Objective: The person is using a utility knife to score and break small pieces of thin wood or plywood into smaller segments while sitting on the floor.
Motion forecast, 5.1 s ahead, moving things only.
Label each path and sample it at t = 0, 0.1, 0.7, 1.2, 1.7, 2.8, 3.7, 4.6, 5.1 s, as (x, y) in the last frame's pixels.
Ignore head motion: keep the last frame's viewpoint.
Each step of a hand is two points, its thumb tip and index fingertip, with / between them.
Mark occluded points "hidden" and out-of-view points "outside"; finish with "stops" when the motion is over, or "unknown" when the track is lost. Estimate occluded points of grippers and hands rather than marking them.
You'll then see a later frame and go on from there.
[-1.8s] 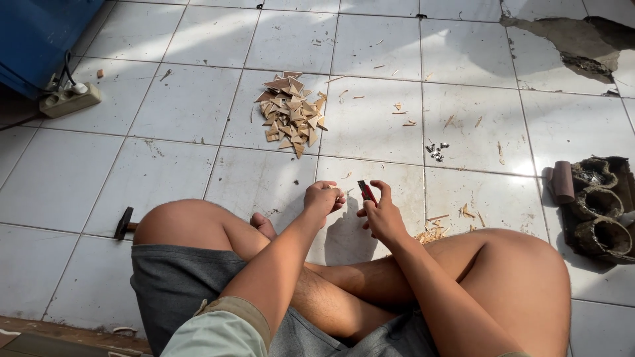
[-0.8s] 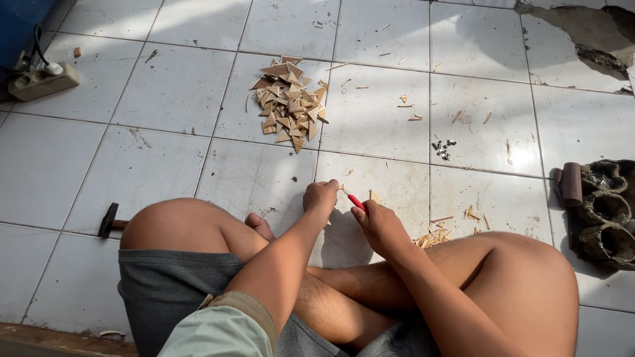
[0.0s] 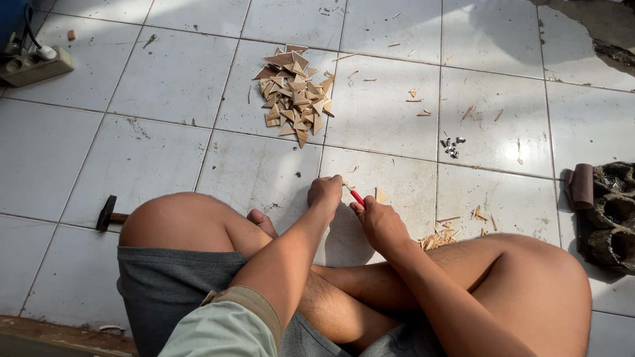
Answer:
red utility knife: (357, 197) (357, 198) (356, 196) (359, 196) (390, 189) (458, 183) (385, 177) (364, 192) (359, 199)
small triangular wood piece: (344, 183) (344, 183) (343, 184) (344, 184) (343, 178) (431, 186) (364, 181) (342, 181) (342, 182)
left hand: (338, 184)/(342, 187) (338, 184)/(342, 188) (339, 185)/(342, 188) (340, 186)/(343, 190) (347, 181)/(349, 189) (375, 183)/(351, 156) (365, 187)/(363, 187) (340, 178)/(331, 183) (340, 179)/(335, 185)
right hand: (358, 203)/(364, 212) (356, 203)/(363, 214) (352, 200)/(362, 212) (357, 199)/(364, 215) (376, 190)/(389, 201) (435, 180)/(434, 192) (368, 183)/(369, 188) (363, 195)/(365, 206) (360, 203)/(366, 212)

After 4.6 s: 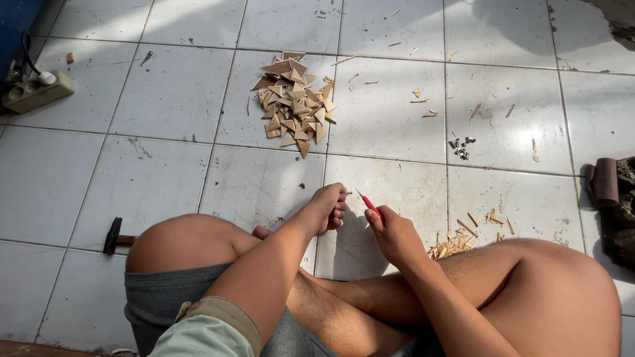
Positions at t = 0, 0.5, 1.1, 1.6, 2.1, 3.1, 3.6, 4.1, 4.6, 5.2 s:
red utility knife: (370, 205) (365, 212) (362, 215) (365, 200) (363, 210) (381, 233) (399, 204) (399, 201) (401, 199) (365, 214)
small triangular wood piece: (347, 193) (348, 194) (347, 197) (348, 197) (347, 197) (358, 178) (374, 211) (377, 205) (373, 201) (343, 200)
left hand: (344, 191)/(336, 196) (345, 191)/(340, 198) (343, 194)/(340, 202) (344, 194)/(343, 203) (343, 195)/(340, 203) (353, 179)/(349, 193) (375, 210)/(363, 212) (378, 202)/(371, 193) (375, 204)/(370, 200) (340, 195)/(344, 204)
right hand: (369, 209)/(372, 218) (367, 217)/(373, 225) (362, 222)/(369, 232) (364, 206)/(373, 217) (361, 215)/(371, 225) (376, 235)/(378, 248) (382, 215)/(389, 224) (380, 210)/(390, 220) (382, 206)/(386, 213) (367, 218)/(369, 231)

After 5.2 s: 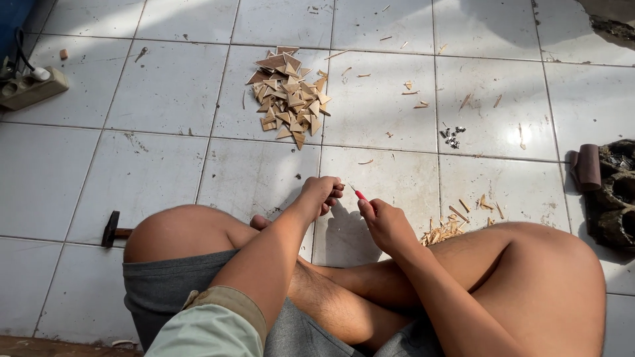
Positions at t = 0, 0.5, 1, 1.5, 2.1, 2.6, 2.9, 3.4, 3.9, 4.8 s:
red utility knife: (361, 197) (357, 201) (355, 202) (355, 195) (373, 202) (375, 221) (413, 212) outside outside outside
small triangular wood piece: (340, 185) (340, 185) (341, 185) (339, 186) (347, 189) (302, 171) (315, 158) hidden hidden hidden
left hand: (337, 181)/(341, 190) (335, 183)/(340, 191) (334, 184)/(340, 190) (334, 184)/(340, 191) (341, 187)/(343, 191) (310, 178)/(310, 167) (321, 166)/(323, 155) (383, 197)/(385, 181) (387, 176)/(394, 164) (410, 196)/(416, 181)
right hand: (364, 200)/(366, 214) (357, 203)/(363, 217) (354, 204)/(361, 218) (354, 196)/(361, 215) (371, 202)/(376, 220) (373, 226)/(377, 244) (392, 217)/(400, 231) outside outside outside

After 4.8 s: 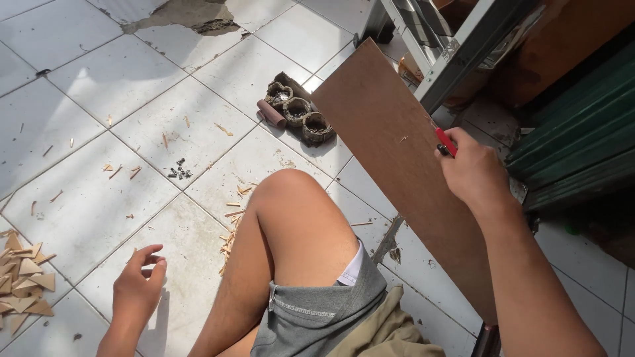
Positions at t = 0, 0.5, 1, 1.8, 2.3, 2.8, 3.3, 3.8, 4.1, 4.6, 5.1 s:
red utility knife: (446, 143) (6, 205) (22, 236) (202, 213) (163, 203) (171, 224) (61, 272) outside outside (191, 213) (179, 224)
long plywood board: (422, 183) outside (2, 284) (172, 282) (136, 268) (154, 285) (141, 332) (101, 327) (87, 336) (71, 348) outside
pile of triangular wood pieces: (18, 280) (18, 280) (18, 280) (18, 280) (18, 280) (18, 280) (18, 280) outside outside outside outside
left hand: (161, 267)/(161, 251) outside outside (101, 323)/(78, 345) (51, 320)/(24, 344) (45, 340)/(39, 341) (72, 348)/(68, 343) (6, 346)/(16, 337) (9, 334)/outside outside/(67, 305) (108, 326)/(89, 289)
right hand: (440, 155)/(447, 141) (15, 199)/(4, 190) (38, 232)/(29, 227) (207, 223)/(205, 215) (173, 209)/(166, 205) (180, 233)/(174, 225) (43, 287)/(60, 277) outside outside (168, 221)/(181, 220) (162, 221)/(174, 228)

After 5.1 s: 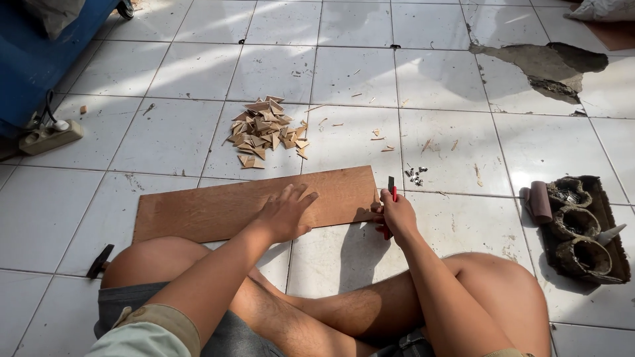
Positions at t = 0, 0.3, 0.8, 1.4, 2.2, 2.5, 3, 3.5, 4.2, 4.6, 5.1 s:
red utility knife: (391, 203) (379, 202) (353, 174) (351, 174) (360, 238) (389, 215) (411, 235) (401, 217) hidden hidden (397, 216)
long plywood board: (258, 207) (252, 206) (246, 212) (246, 212) (246, 212) (246, 212) (246, 212) (254, 204) (251, 204) (235, 213) (232, 217)
left hand: (308, 227)/(316, 194) (336, 222)/(335, 196) (322, 222)/(330, 191) (331, 216)/(325, 197) (328, 219)/(328, 197) (316, 231)/(313, 208) (298, 234)/(300, 179) (299, 232)/(312, 176) (299, 232)/(315, 179) (293, 233)/(306, 178) (298, 237)/(308, 181)
right hand: (385, 192)/(382, 201) (365, 192)/(368, 205) (347, 177)/(357, 189) (346, 180)/(356, 189) (356, 244)/(367, 256) (384, 221)/(395, 227) (365, 202)/(375, 191) (371, 184)/(375, 193) (362, 196)/(372, 197) (367, 188)/(386, 174) (392, 232)/(411, 228)

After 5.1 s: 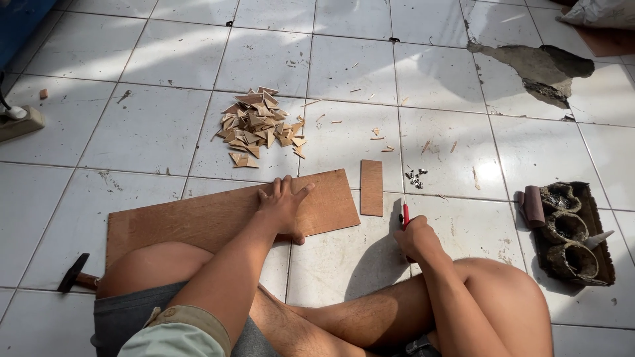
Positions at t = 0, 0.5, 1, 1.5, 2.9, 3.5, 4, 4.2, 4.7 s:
red utility knife: (405, 220) (339, 196) (325, 184) (337, 214) (358, 272) (358, 272) (358, 272) (357, 272) (361, 231)
long plywood board: (235, 219) (235, 219) (235, 219) (235, 219) (256, 211) (239, 214) stops
narrow plywood strip: hidden hidden hidden hidden (371, 199) (359, 189) (372, 188) stops
left hand: (304, 244)/(313, 184) (312, 237)/(316, 196) (314, 240)/(306, 193) (313, 234)/(307, 191) (343, 242)/(347, 185) (333, 239)/(342, 190) (323, 231)/(328, 183) (325, 230)/(322, 179) (304, 228)/(308, 194)
right hand: (398, 235)/(416, 231) (334, 201)/(341, 207) (321, 192)/(331, 198) (330, 223)/(340, 230) (373, 181)/(369, 198) (358, 202)/(367, 198) (357, 223)/(368, 217) (353, 276)/(356, 254) (352, 224)/(352, 227)

